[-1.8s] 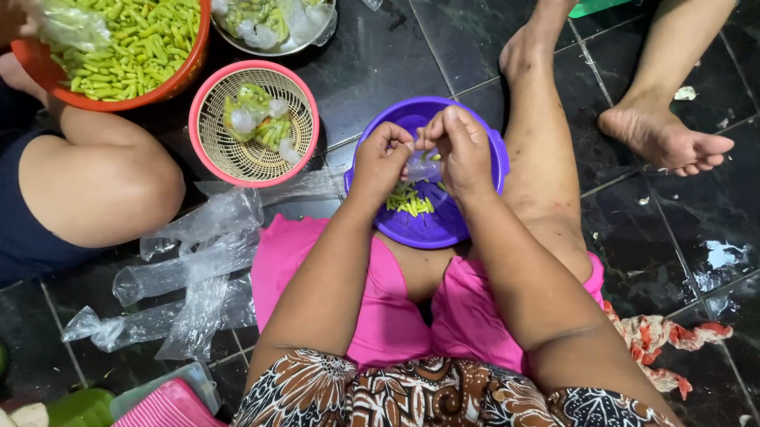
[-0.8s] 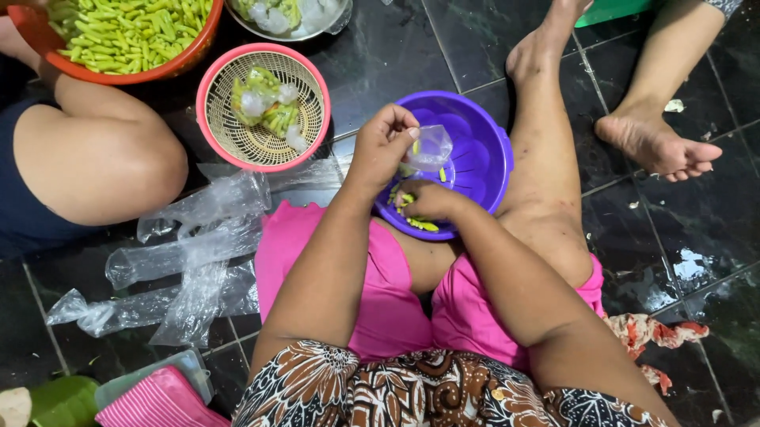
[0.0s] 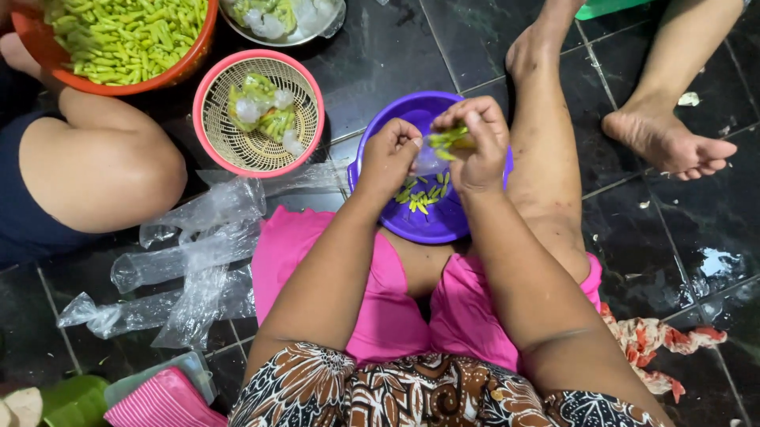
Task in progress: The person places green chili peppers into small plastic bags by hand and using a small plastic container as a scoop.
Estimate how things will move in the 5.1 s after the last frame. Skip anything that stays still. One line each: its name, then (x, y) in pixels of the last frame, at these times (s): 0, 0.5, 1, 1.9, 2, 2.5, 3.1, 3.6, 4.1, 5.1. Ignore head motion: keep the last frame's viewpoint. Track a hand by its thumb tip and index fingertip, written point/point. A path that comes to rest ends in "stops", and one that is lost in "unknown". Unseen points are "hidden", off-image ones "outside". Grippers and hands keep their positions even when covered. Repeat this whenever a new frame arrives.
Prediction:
small clear bag of chilies: (427, 163) (410, 156) (440, 173) (454, 187) (447, 197) (433, 186) (402, 145) (422, 178) (417, 157) (437, 177)
left hand: (416, 142)/(418, 139) (393, 132)/(393, 125) (444, 181)/(435, 140) (439, 198)/(452, 197) (445, 199)/(450, 203) (432, 182)/(439, 182) (400, 145)/(405, 135) (414, 150)/(415, 145) (414, 142)/(417, 131) (429, 156)/(431, 162)
right hand: (475, 111)/(465, 114) (452, 163)/(436, 130) (442, 135)/(456, 121) (458, 131)/(441, 148) (520, 107)/(506, 128) (430, 176)/(437, 128) (459, 143)/(463, 138) (437, 144)/(440, 142) (403, 167)/(419, 158) (448, 155)/(443, 145)

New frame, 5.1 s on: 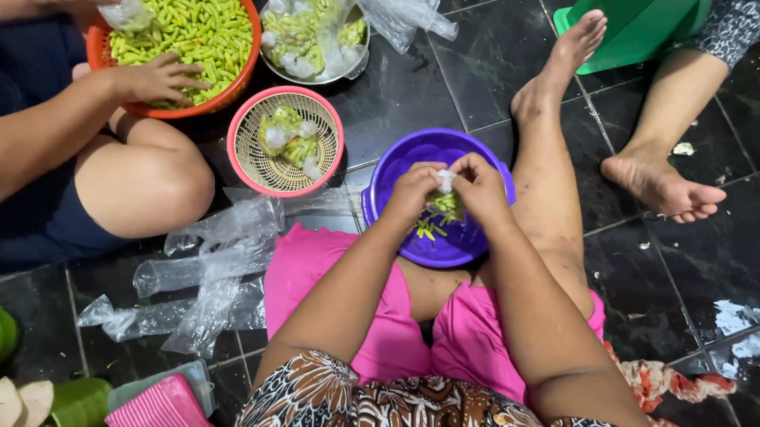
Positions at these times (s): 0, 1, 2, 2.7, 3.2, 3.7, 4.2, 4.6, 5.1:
small clear bag of chilies: (445, 199) (315, 147) stops
purple plastic basin: (441, 197) (441, 197) (441, 197) (441, 197) (427, 190) (451, 167) (502, 94) (477, 45) (457, 24)
empty clear plastic bag: hidden (201, 276) (166, 264) (271, 213) (262, 233) (262, 243) (262, 243) (262, 243) hidden
left hand: (439, 181)/(440, 186) (282, 237)/(280, 232) (180, 279)/(178, 288) (261, 230)/(256, 227) (259, 247)/(260, 243) (252, 253)/(233, 246) (365, 156)/(350, 135) (369, 154)/(364, 149) (421, 182)/(417, 175)
right hand: (456, 181)/(452, 172) (532, 277)/(533, 284) (578, 287)/(568, 296) (531, 240)/(534, 240) (477, 177)/(502, 153) (507, 158)/(524, 159) (518, 154)/(536, 148) (497, 107)/(507, 105) (500, 69)/(490, 68)

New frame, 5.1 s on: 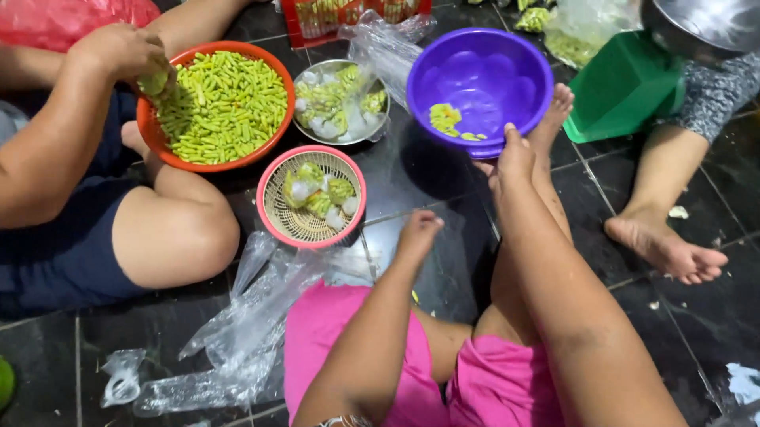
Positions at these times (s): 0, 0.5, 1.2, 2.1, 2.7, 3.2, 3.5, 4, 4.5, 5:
purple plastic basin: (480, 91) (424, 36) (428, 44) (430, 73) (461, 72) (419, 46) stops
bunch of clear plastic bags: (385, 52) (385, 52) (385, 52) (385, 52) (385, 52) (385, 52) (385, 52) (432, 214) (402, 200) (275, 294)
left hand: (438, 224)/(433, 217) (456, 239)/(455, 238) (446, 231)/(448, 230) (449, 233)/(449, 234) (450, 236)/(451, 248) (462, 246)/(461, 257) (421, 202)/(416, 201) (449, 213)/(431, 207) (396, 212)/(377, 183) (283, 327)/(265, 299)
right hand: (512, 127)/(501, 125) (455, 71)/(447, 74) (448, 79)/(440, 81) (469, 112)/(470, 120) (523, 117)/(566, 80) (434, 76)/(434, 85) (462, 142)/(476, 133) (436, 226)/(440, 210) (493, 266)/(486, 247) (478, 263)/(480, 264)

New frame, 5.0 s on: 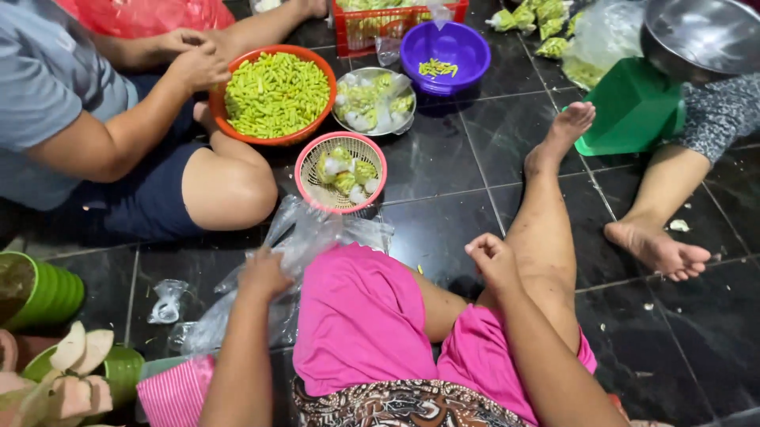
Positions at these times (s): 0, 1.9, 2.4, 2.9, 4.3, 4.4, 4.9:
bunch of clear plastic bags: (291, 247) (274, 234) stops
right hand: (468, 246)/(470, 247) (614, 245)/(615, 248) (518, 267)/(521, 272) (488, 215)/(488, 219) (440, 192)/(441, 201) (438, 186)/(438, 198) (439, 181)/(438, 197)

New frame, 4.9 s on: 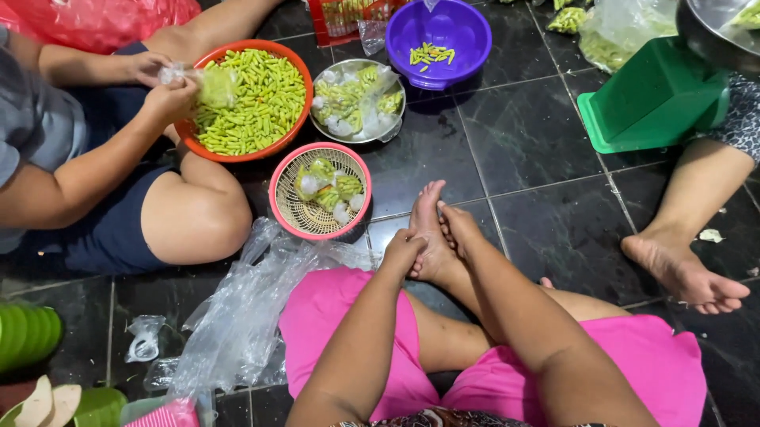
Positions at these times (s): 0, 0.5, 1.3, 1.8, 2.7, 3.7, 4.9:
left hand: (422, 242)/(413, 235) (420, 241)/(417, 240) (419, 239)/(408, 236) (423, 239)/(417, 237) (423, 240)/(417, 235) (424, 240)/(418, 237) (424, 242)/(419, 249)
right hand: (441, 201)/(441, 219) (442, 204)/(440, 220) (437, 208)/(436, 221) (441, 208)/(441, 220) (442, 204)/(438, 218) (440, 202)/(440, 210) (433, 132)/(438, 120)

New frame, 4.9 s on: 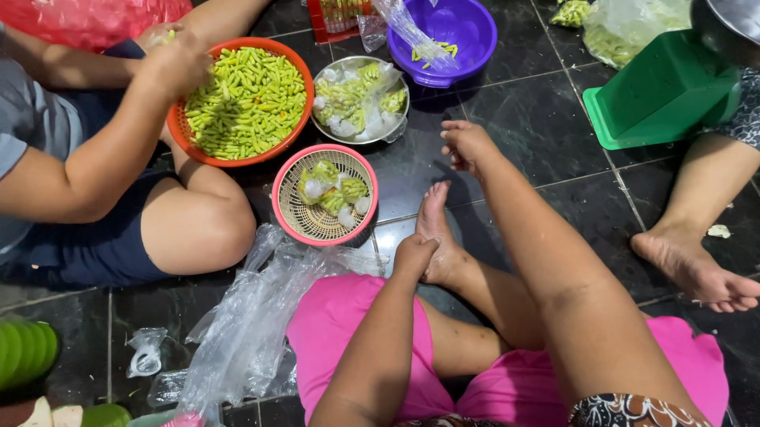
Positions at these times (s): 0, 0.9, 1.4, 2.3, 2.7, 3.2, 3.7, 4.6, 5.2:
blue basket of green chilies: hidden hidden hidden hidden outside (445, 4) (508, 192) (463, 256) (465, 261)
left hand: (434, 245)/(430, 253) (434, 247)/(430, 254) (435, 249)/(430, 256) (437, 241)/(434, 244) (438, 238)/(436, 244) (432, 227)/(431, 232) (379, 200)/(401, 199) (393, 249)/(383, 227) (294, 299)/(290, 294)
right hand: (444, 133)/(448, 119) (440, 178)/(437, 182) (455, 194)/(451, 204) (457, 78)/(450, 81) outside (467, 16)/(456, 2) (565, 255)/(551, 209) (514, 247)/(537, 213) (535, 242)/(549, 213)

